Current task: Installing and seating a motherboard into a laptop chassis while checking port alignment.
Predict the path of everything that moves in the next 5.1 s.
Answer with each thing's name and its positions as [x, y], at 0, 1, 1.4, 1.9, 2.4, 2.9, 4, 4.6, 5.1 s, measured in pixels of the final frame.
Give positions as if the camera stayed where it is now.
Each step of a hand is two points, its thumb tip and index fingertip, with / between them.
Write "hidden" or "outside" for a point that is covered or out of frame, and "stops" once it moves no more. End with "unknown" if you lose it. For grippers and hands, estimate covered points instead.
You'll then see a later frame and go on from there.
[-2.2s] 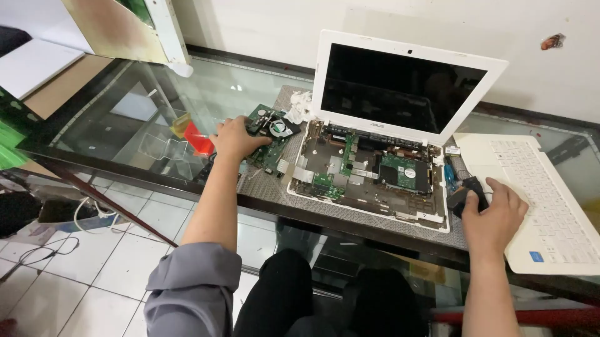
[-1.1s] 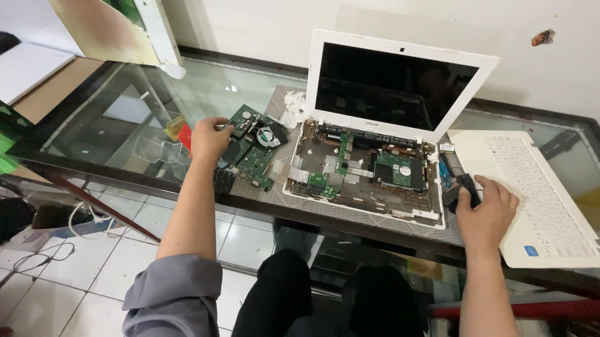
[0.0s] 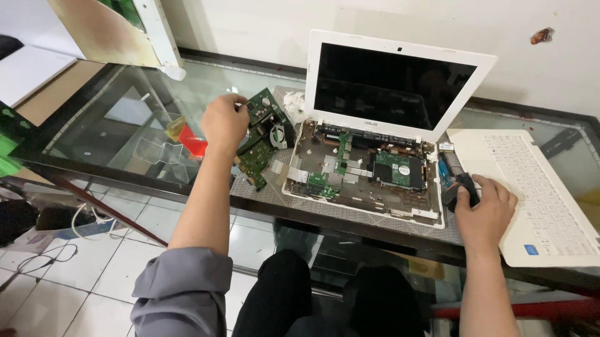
green laptop motherboard: [258, 139] [273, 160] [273, 160] [273, 160] [273, 160] [265, 149] [240, 145] [349, 146] [373, 116]
black laptop cooling fan: [279, 134] [280, 138] [272, 116] [286, 132] [385, 182] [466, 160] [462, 163] [466, 158] [466, 158]
left hand: [241, 108]/[245, 105] [284, 154]/[274, 138] [283, 124]/[267, 115] [290, 147]/[285, 120] [373, 203]/[389, 171] [269, 139]/[246, 119] [215, 113]/[218, 126] [335, 109]/[336, 110] [340, 106]/[342, 106]
right hand: [464, 189]/[474, 178] [464, 189]/[472, 178] [463, 189]/[472, 179] [467, 189]/[474, 179] [390, 185]/[395, 163] [478, 157]/[485, 150] [466, 163]/[469, 157] [382, 144]/[368, 133] [392, 144]/[387, 146]

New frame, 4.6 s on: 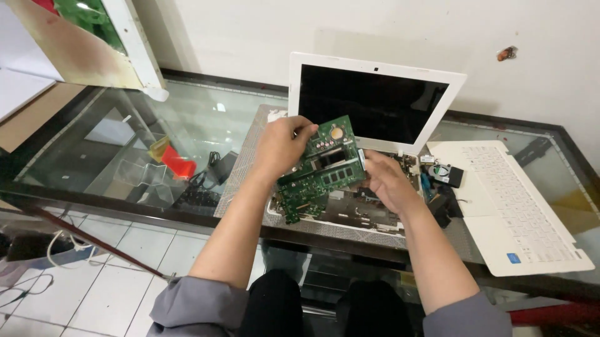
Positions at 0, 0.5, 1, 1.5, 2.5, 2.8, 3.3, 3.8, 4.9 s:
green laptop motherboard: [322, 168] [345, 138] [346, 102] [342, 109] stops
left hand: [313, 128]/[315, 129] [319, 125]/[321, 124] [322, 146]/[331, 139] [325, 153]/[330, 144] [322, 156]/[329, 146] [322, 156]/[329, 145] [323, 156]/[330, 145] [323, 147]/[329, 137] [320, 144]/[325, 133]
right hand: [361, 161]/[348, 150] [372, 160]/[367, 161] [374, 151]/[371, 151] [375, 165]/[377, 154] [370, 170]/[375, 155] [373, 170]/[375, 153] [373, 170]/[377, 152] [390, 154]/[393, 175] [391, 163]/[393, 153]

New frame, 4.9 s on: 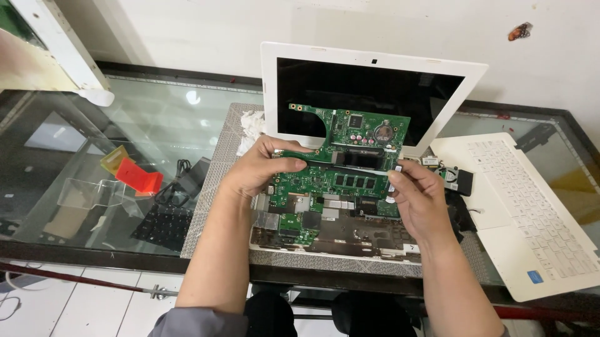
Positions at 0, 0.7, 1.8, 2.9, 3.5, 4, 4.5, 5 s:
green laptop motherboard: [345, 156] [348, 157] [337, 162] [371, 153] [364, 160] [364, 162] [364, 166] [361, 172]
left hand: [308, 166]/[312, 151] [306, 169]/[311, 151] [307, 158]/[311, 149] [294, 143]/[307, 128] [300, 148]/[304, 139] [300, 150]/[303, 142] [299, 149]/[303, 140] [302, 148]/[301, 137]
right hand: [393, 176]/[395, 164] [390, 176]/[394, 161] [403, 179]/[380, 156] [401, 168]/[399, 162] [400, 169]/[399, 168] [397, 171]/[397, 169] stops

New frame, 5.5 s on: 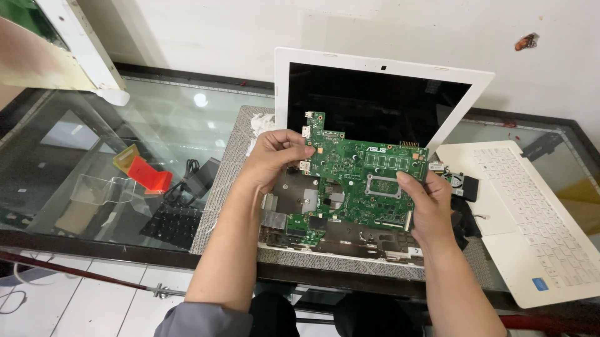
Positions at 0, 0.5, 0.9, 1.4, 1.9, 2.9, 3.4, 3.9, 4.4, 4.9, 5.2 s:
left hand: [315, 150]/[309, 143] [315, 149]/[308, 144] [305, 134]/[304, 136] [305, 131]/[305, 134] [303, 129]/[301, 132] [299, 127]/[297, 135] [302, 127]/[299, 136] [304, 129]/[301, 136] [301, 128]/[298, 135] [305, 135]/[307, 140] [317, 158]/[317, 153]
right hand: [399, 177]/[400, 177] [399, 177]/[398, 173] [394, 177]/[395, 178] [394, 178]/[395, 180] [393, 181]/[393, 180] [390, 180]/[391, 185] [392, 181]/[391, 182] [393, 178]/[392, 178] [392, 178]/[391, 178] [401, 174]/[402, 176] [409, 170]/[407, 173]

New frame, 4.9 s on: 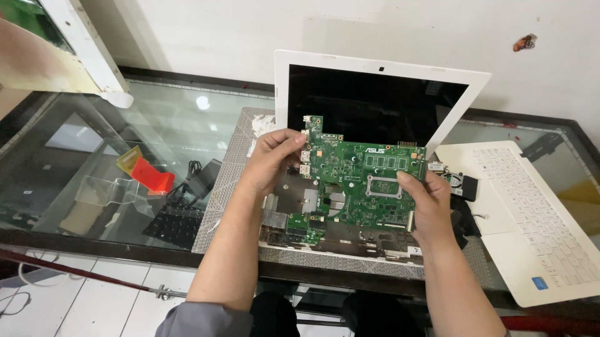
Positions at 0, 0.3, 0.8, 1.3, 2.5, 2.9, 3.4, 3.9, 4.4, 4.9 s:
green laptop motherboard: [366, 176] [371, 172] [366, 166] [360, 163] [328, 194] [324, 202] [317, 220] [311, 214] [309, 211] [311, 208]
left hand: [304, 136]/[306, 141] [317, 158]/[317, 153] [318, 160]/[315, 158] [312, 153]/[311, 150] [372, 232]/[352, 195] [344, 228]/[332, 227] [338, 250]/[332, 248] [332, 248]/[327, 231] [330, 246]/[325, 231] [326, 243]/[322, 231]
right hand: [400, 174]/[401, 176] [407, 170]/[406, 173] [404, 169]/[402, 178] [378, 186]/[386, 169] [383, 210]/[365, 199] [406, 194]/[402, 175] [441, 194]/[433, 188] [450, 210]/[447, 207] [450, 200]/[446, 192] [445, 198]/[445, 192]

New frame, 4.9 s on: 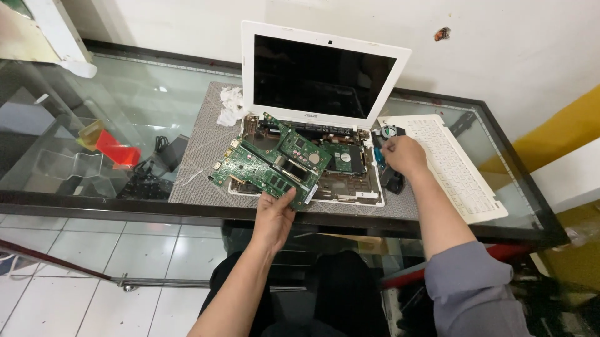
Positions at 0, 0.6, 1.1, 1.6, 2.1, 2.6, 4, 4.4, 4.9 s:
green laptop motherboard: [275, 166] [274, 163] [276, 164] [279, 165] [300, 165] [297, 171] [301, 175] stops
small black-handled brush: [380, 142] [378, 138] [388, 135] [383, 184] [377, 183] [372, 185] [371, 183] [354, 194] [331, 191]
left hand: [289, 195]/[285, 186] [290, 193]/[286, 186] [291, 192]/[288, 185] [299, 187]/[293, 184] [280, 185]/[283, 177] [281, 193]/[282, 189] [284, 189]/[287, 190] [286, 188]/[289, 190] [288, 181]/[287, 195]
right hand: [383, 152]/[384, 149] [378, 145]/[380, 138] [387, 143]/[386, 140] [371, 180]/[373, 179] [377, 180]/[370, 177] [372, 182]/[365, 179] [371, 181]/[366, 176] [348, 192]/[348, 188] [334, 176]/[332, 176]

